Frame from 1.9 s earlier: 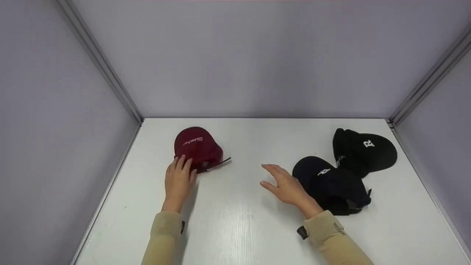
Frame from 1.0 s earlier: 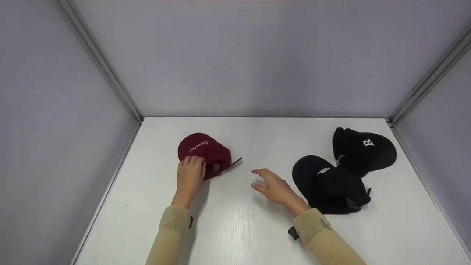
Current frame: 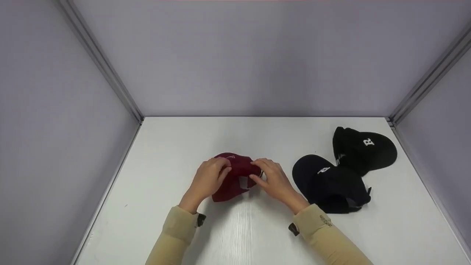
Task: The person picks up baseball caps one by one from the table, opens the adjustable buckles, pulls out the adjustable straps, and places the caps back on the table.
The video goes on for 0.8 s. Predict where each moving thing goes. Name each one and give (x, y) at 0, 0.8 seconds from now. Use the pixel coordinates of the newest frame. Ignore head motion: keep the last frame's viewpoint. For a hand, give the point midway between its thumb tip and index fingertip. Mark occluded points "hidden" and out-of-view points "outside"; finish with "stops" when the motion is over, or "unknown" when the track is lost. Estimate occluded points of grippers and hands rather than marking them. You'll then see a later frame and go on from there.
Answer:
left hand: (229, 168) (229, 158)
right hand: (249, 170) (254, 158)

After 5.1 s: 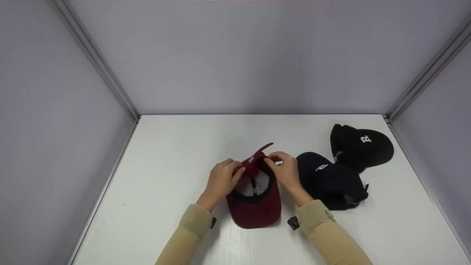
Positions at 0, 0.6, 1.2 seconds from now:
left hand: (242, 168) (252, 152) (260, 150)

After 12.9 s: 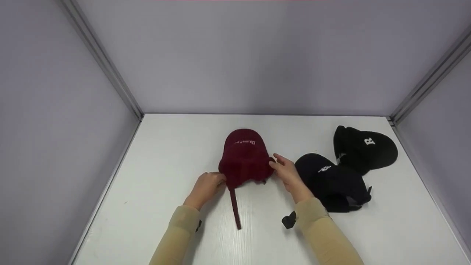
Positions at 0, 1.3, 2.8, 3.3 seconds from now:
burgundy baseball cap: (245, 158) (240, 152) (220, 142) (205, 139)
left hand: (224, 183) (241, 167) (222, 163) (209, 156)
right hand: (271, 158) (255, 164) (236, 160) unknown

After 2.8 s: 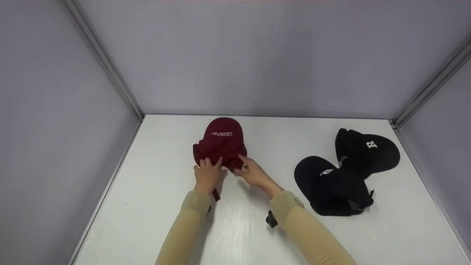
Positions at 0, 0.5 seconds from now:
burgundy baseball cap: (222, 144) (206, 140)
left hand: (222, 165) (210, 158)

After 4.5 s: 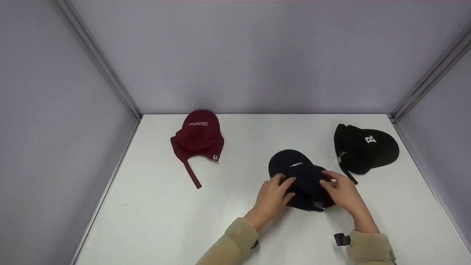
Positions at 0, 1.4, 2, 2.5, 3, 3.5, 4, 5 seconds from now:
dark navy baseball cap: (302, 180) (282, 170) (270, 168) (262, 159) (260, 156) (261, 155) (260, 150) (259, 149)
left hand: (294, 185) (267, 155) (252, 150) (250, 166) (259, 177) (255, 170) (251, 159) (250, 157)
right hand: (321, 177) (297, 185) (289, 170) (281, 161) (278, 157) (280, 158) (292, 159) (281, 161)

